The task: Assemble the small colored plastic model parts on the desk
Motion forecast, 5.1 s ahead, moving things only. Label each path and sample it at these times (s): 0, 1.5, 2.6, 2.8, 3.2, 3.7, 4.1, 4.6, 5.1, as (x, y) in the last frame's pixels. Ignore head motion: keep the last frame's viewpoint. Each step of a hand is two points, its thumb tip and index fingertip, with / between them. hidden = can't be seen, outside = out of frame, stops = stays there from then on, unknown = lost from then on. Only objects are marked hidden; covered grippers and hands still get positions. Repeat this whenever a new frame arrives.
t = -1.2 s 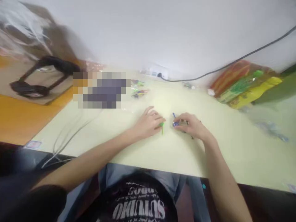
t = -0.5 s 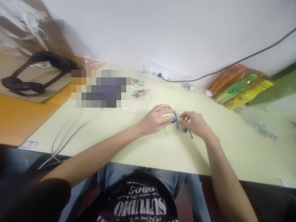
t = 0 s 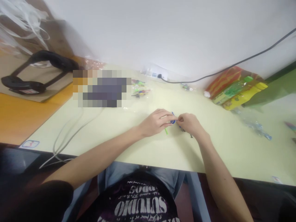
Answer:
blue plastic rod: (175, 117) (175, 118) (177, 121) (180, 122) (177, 128) (171, 132) (172, 132) stops
blue round plastic piece: (173, 122) (173, 118) (175, 118) (176, 123) (173, 125) (169, 129) hidden hidden hidden
black plastic rod: (191, 135) (191, 135) (191, 135) (191, 135) (191, 135) (191, 135) (193, 129) (189, 124) (194, 120)
left hand: (172, 124)/(177, 122) (174, 121)/(174, 116) (177, 122)/(177, 118) (177, 127)/(178, 123) (171, 124)/(177, 128) (168, 131)/(174, 132) (182, 135)/(187, 127) (183, 135)/(182, 135) (178, 128)/(181, 127)
right hand: (179, 122)/(178, 124) (174, 120)/(174, 124) (190, 118)/(183, 123) (199, 116)/(196, 123) (188, 125)/(186, 127) (183, 128)/(182, 131) (188, 125)/(187, 126) (190, 127)/(189, 129) (192, 120)/(191, 123)

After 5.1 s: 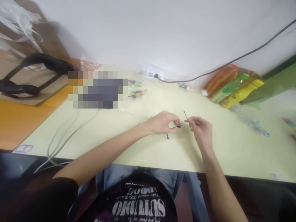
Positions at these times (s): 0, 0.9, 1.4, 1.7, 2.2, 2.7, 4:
black plastic rod: (188, 120) (182, 128) (181, 129) (183, 130) (184, 130) (180, 128) (170, 131)
red round plastic piece: (195, 130) (195, 130) (195, 130) (195, 130) (195, 130) (195, 130) (186, 122)
left hand: (175, 128)/(177, 127) (177, 131)/(182, 128) (179, 131)/(183, 128) (181, 132)/(184, 129) (182, 132)/(185, 128) (175, 128)/(178, 128) (183, 124)/(188, 124)
right hand: (189, 119)/(188, 122) (181, 128)/(182, 129) (181, 129)/(183, 130) (183, 129)/(185, 131) (182, 129)/(184, 130) (206, 125)/(208, 126) (194, 127)/(196, 126)

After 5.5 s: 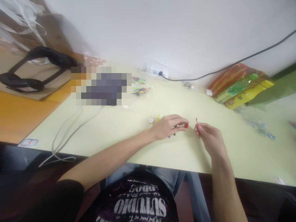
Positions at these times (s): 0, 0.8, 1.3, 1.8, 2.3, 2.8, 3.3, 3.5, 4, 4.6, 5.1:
red plastic rod: (198, 127) (191, 126) (191, 125) (194, 132) (191, 125) (188, 126) stops
red round plastic piece: (186, 126) (188, 125) (189, 126) (190, 130) (188, 124) stops
yellow plastic model part: (158, 118) (158, 118) (158, 118) (158, 118) (158, 118) (157, 122) (161, 108) (162, 100) (159, 107) (161, 108) (158, 112)
small clear plastic bag: (131, 107) (131, 107) (131, 107) (131, 107) (131, 107) (140, 108) (142, 113) (145, 112) (149, 112) (148, 110) (150, 113)
left hand: (187, 130)/(189, 126) (190, 130)/(189, 125) (190, 129)/(189, 125) (193, 138)/(197, 126) (142, 103)/(143, 101) (138, 117)/(143, 108) (139, 122)/(143, 110) (147, 122)/(151, 105) (147, 116)/(151, 114) (147, 110)/(148, 112) (149, 116)/(151, 118)
right hand: (197, 127)/(196, 128) (190, 125)/(191, 126) (188, 126)/(191, 129) (192, 131)/(192, 131) (191, 123)/(191, 124) (153, 123)/(155, 123) (157, 110)/(157, 107) (158, 102)/(160, 97) (157, 112)/(157, 101) (166, 111)/(162, 111) (169, 110)/(161, 112)

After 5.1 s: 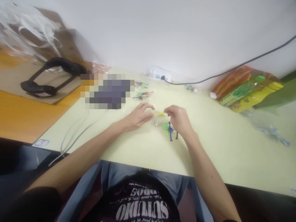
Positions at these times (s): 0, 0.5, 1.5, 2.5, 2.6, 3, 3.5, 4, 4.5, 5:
blue plastic rod: (170, 131) (170, 131) (170, 131) (170, 131) (170, 131) (170, 131) (171, 131) (172, 138) stops
blue round plastic piece: (171, 129) hidden hidden hidden hidden hidden (171, 130) (173, 136) stops
green plastic model part: (166, 126) (166, 126) (166, 126) (166, 126) (166, 126) (166, 127) (166, 127) (171, 126) (163, 113) (146, 116)
yellow plastic model part: (160, 115) (154, 116) (136, 122) (134, 120) (134, 120) (136, 119) (140, 117) (133, 115) stops
small clear plastic bag: (152, 116) (150, 116) (139, 119) (141, 118) (142, 118) (145, 116) (150, 116) (150, 115) (149, 115) (146, 114)
left hand: (151, 119)/(153, 121) (153, 119)/(156, 120) (142, 127)/(144, 111) (142, 127)/(143, 107) (142, 126)/(143, 107) (144, 124)/(144, 105) (148, 123)/(150, 105) stops
right hand: (171, 113)/(164, 115) (159, 118)/(154, 117) (145, 122)/(141, 123) (150, 112)/(142, 113) (155, 109)/(149, 110) (158, 127)/(157, 128) (166, 131)/(167, 126) (172, 129)/(170, 126) (170, 114)/(166, 114) (153, 116)/(150, 120)

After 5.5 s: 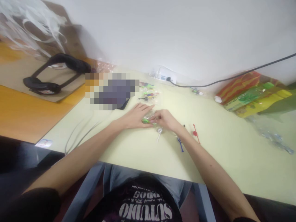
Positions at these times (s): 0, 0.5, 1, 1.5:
blue plastic rod: (180, 142) (177, 135) (172, 134) hidden
right hand: (152, 121)/(149, 122) (171, 137)/(176, 137) (176, 134)/(178, 131) (164, 141)/(163, 145)

